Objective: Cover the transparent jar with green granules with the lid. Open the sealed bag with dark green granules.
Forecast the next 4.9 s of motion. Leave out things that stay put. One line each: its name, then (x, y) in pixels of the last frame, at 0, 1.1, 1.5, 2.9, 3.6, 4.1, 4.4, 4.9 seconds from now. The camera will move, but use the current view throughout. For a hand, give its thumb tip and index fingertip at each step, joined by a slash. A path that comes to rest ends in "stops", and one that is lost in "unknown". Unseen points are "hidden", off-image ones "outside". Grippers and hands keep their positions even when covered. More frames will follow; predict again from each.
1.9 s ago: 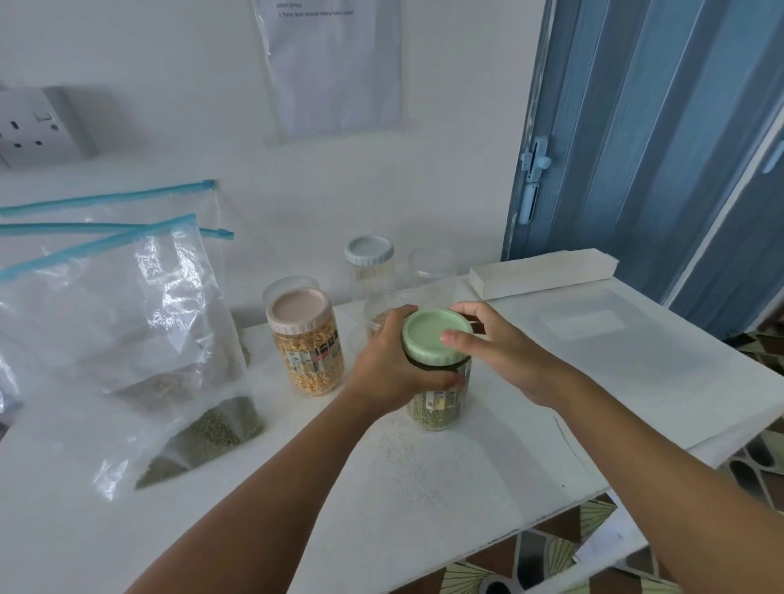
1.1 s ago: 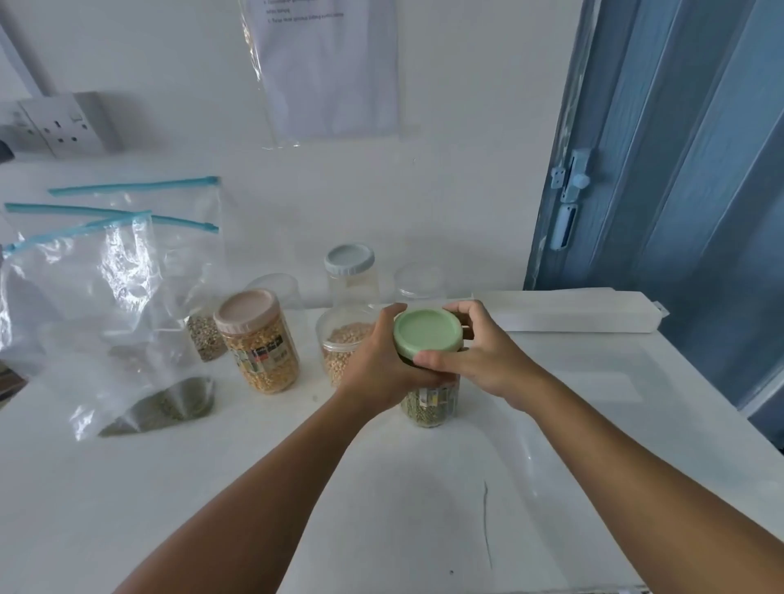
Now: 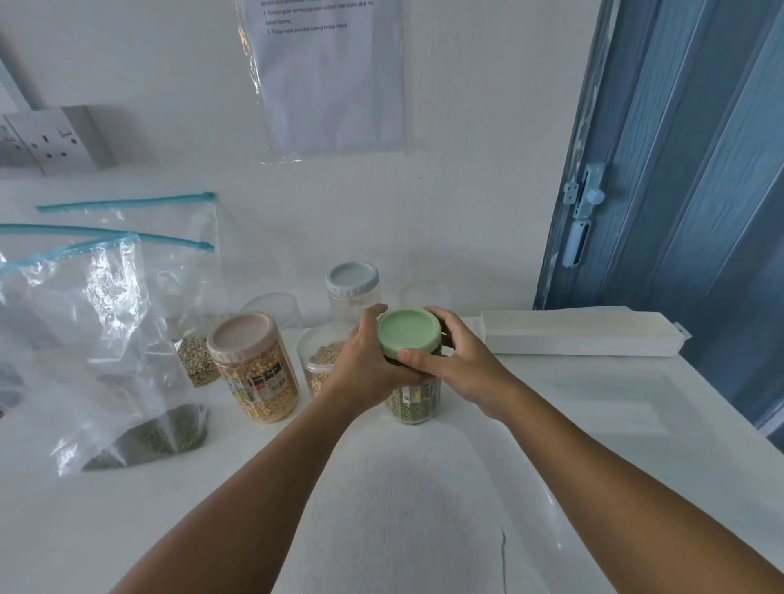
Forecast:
clear plastic jar: (428, 306) (428, 306) (428, 306) (474, 406) (347, 479) (225, 474) (227, 474) (236, 472)
clear plastic lid: (425, 295) (425, 295) (425, 295) (478, 372) (342, 444) (188, 448) (204, 440) (202, 443)
left hand: (433, 376)/(390, 309) (422, 383)/(376, 293) (423, 372)/(419, 298) (421, 376)/(418, 303) (315, 510)/(302, 396) (221, 509)/(220, 402) (217, 514)/(220, 407) (228, 508)/(231, 409)
right hand: (402, 353)/(420, 310) (403, 342)/(418, 316) (443, 313)/(452, 287) (471, 400)/(477, 355) (340, 487)/(336, 424) (183, 475)/(201, 395) (155, 480)/(238, 393) (161, 477)/(229, 393)

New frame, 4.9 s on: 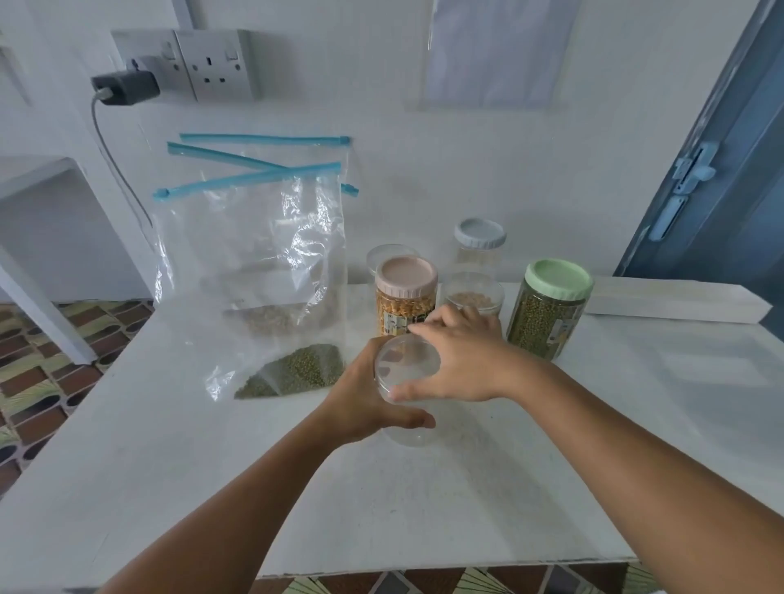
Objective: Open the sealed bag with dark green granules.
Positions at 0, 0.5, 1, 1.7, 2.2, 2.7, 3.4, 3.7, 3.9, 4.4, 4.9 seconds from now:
clear plastic jar: (408, 399) (410, 402) (414, 405) (419, 410) (418, 409) (422, 405) (426, 404) (426, 404) (427, 403) (441, 400) (439, 398)
clear plastic lid: (409, 365) (411, 367) (415, 371) (421, 378) (421, 373) (465, 327) (497, 403) stops
left hand: (432, 424)/(407, 341) (430, 426)/(400, 325) (436, 426)/(409, 337) (444, 431)/(413, 344) (441, 432)/(414, 346) (440, 430)/(414, 343) (445, 426)/(418, 346) (447, 428)/(419, 347) (444, 428)/(420, 348) (461, 431)/(430, 341) (317, 249)/(302, 220)
right hand: (389, 390)/(406, 326) (388, 391)/(424, 328) (392, 398)/(403, 332) (431, 421)/(384, 336) (412, 418)/(400, 340) (438, 365)/(455, 277) (489, 427)/(512, 367) (463, 413)/(464, 338) (445, 408)/(448, 341) (467, 403)/(464, 340) (361, 239)/(366, 217)

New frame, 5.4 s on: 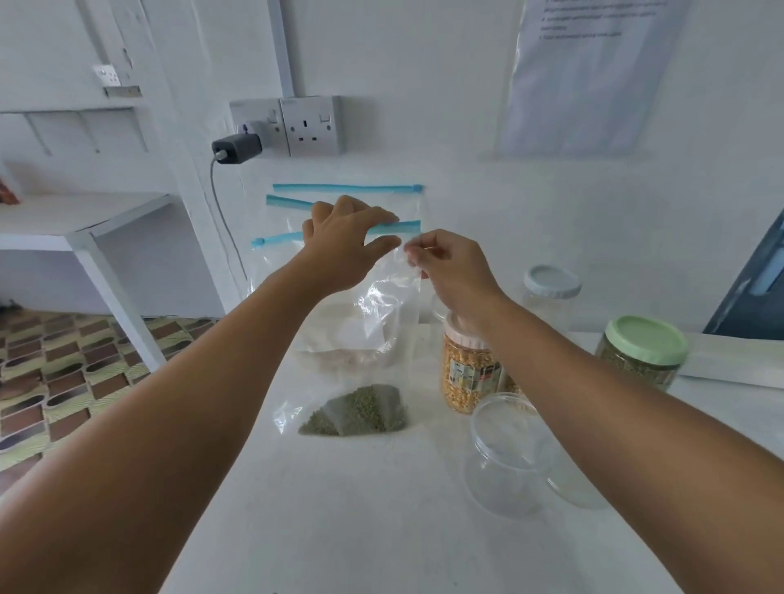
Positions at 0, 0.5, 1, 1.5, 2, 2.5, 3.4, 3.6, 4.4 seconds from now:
zip bag of dark green granules: (343, 331) (359, 342) (354, 345) (346, 335) (376, 330) (381, 330) (380, 330) (374, 330) (385, 313)
left hand: (394, 232)/(394, 217) (368, 262)/(362, 251) (366, 282)/(361, 236) (337, 403)/(334, 394) (332, 390)/(333, 371) (317, 385)/(324, 367) (290, 361)/(295, 339) (280, 342)/(287, 322) (304, 278)/(306, 262)
right hand: (414, 247)/(408, 249) (427, 261)/(424, 259) (400, 290)/(375, 302) (406, 274)/(376, 283) (428, 277)/(400, 284) (431, 299)/(415, 289) (470, 317)/(453, 303) (483, 336)/(468, 320) (499, 364)/(486, 349)

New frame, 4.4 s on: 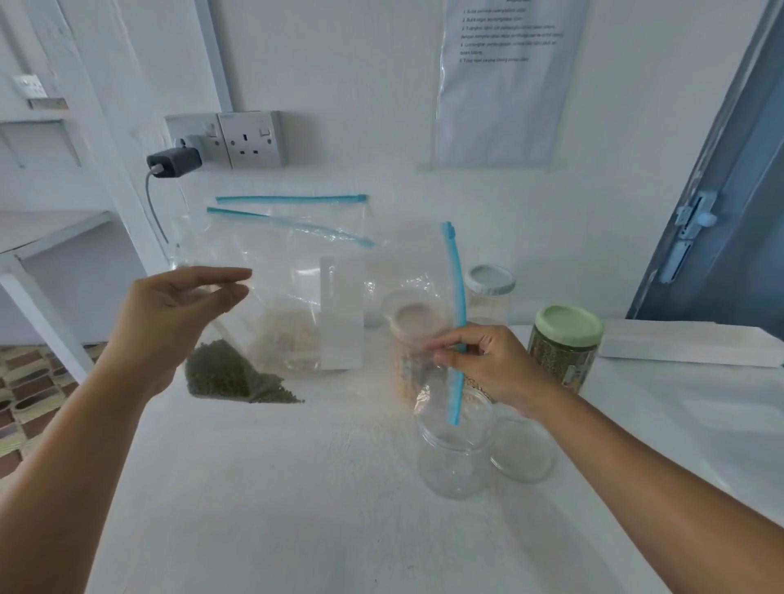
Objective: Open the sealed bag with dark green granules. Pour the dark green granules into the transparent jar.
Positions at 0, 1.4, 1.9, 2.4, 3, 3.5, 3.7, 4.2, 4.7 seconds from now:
zip bag of dark green granules: (328, 316) (342, 315) (352, 296) (365, 284) (372, 278) (373, 278) (369, 270) (373, 260) (369, 249)
left hand: (244, 286)/(245, 270) (276, 261)/(269, 245) (304, 234)/(298, 221) (312, 221)/(307, 205) (328, 210)/(323, 195) (335, 210)/(331, 194) (331, 197)/(322, 182) (342, 187)/(338, 173) (336, 171)/(328, 154)
right hand: (438, 357)/(426, 343) (445, 367)/(441, 358) (451, 370)/(444, 362) (461, 361)/(456, 354) (459, 376)/(451, 369) (459, 378)/(452, 368) (455, 373)/(449, 362) (455, 371)/(447, 360) (450, 364)/(443, 353)

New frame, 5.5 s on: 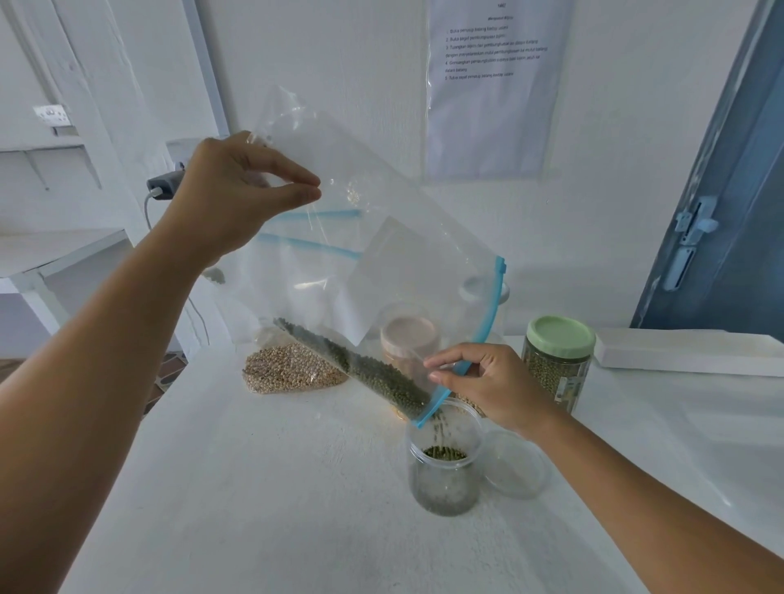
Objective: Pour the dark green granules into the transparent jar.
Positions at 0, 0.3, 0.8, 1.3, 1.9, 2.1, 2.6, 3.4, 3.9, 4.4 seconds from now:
zip bag of dark green granules: (353, 263) (353, 259) (358, 259) (356, 259) (358, 265) (357, 266) (358, 261) (374, 258) (373, 265) (379, 265)
left hand: (318, 189)/(312, 171) (319, 181)/(313, 163) (328, 191)/(320, 168) (325, 199)/(320, 168) (330, 203)/(327, 173) (330, 200)/(325, 169) (331, 193)/(326, 164) (348, 184)/(349, 162) (341, 178)/(346, 164) (364, 190)/(364, 168)

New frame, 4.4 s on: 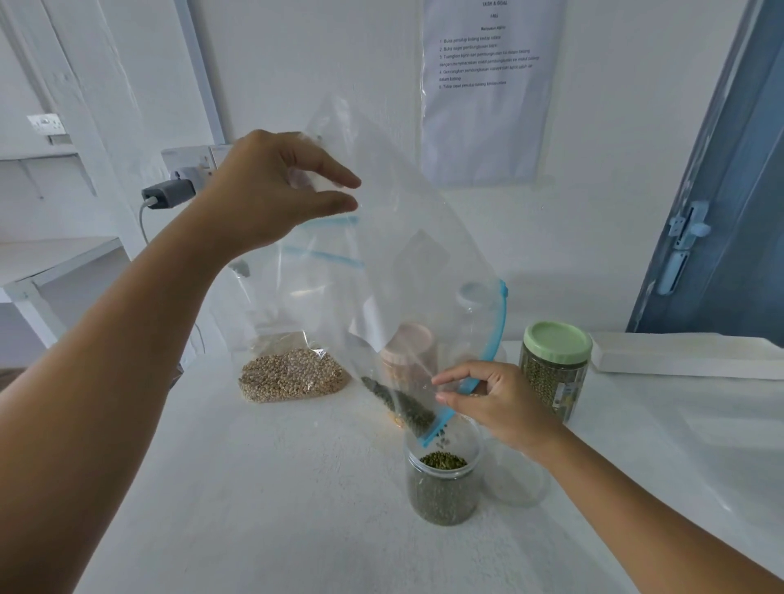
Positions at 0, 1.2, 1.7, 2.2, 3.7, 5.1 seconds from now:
zip bag of dark green granules: (375, 273) (388, 269) (388, 276) (386, 276) (368, 305) (362, 297)
left hand: (359, 200)/(359, 178) (377, 197)/(374, 169) (383, 204)/(377, 177) (380, 205)/(375, 177) (289, 241)/(325, 230) (318, 161)/(287, 128)
right hand: (439, 398)/(433, 385) (443, 400)/(437, 385) (445, 401)/(435, 387) (442, 400)/(434, 387) (445, 412)/(437, 399) (447, 415)/(436, 406)

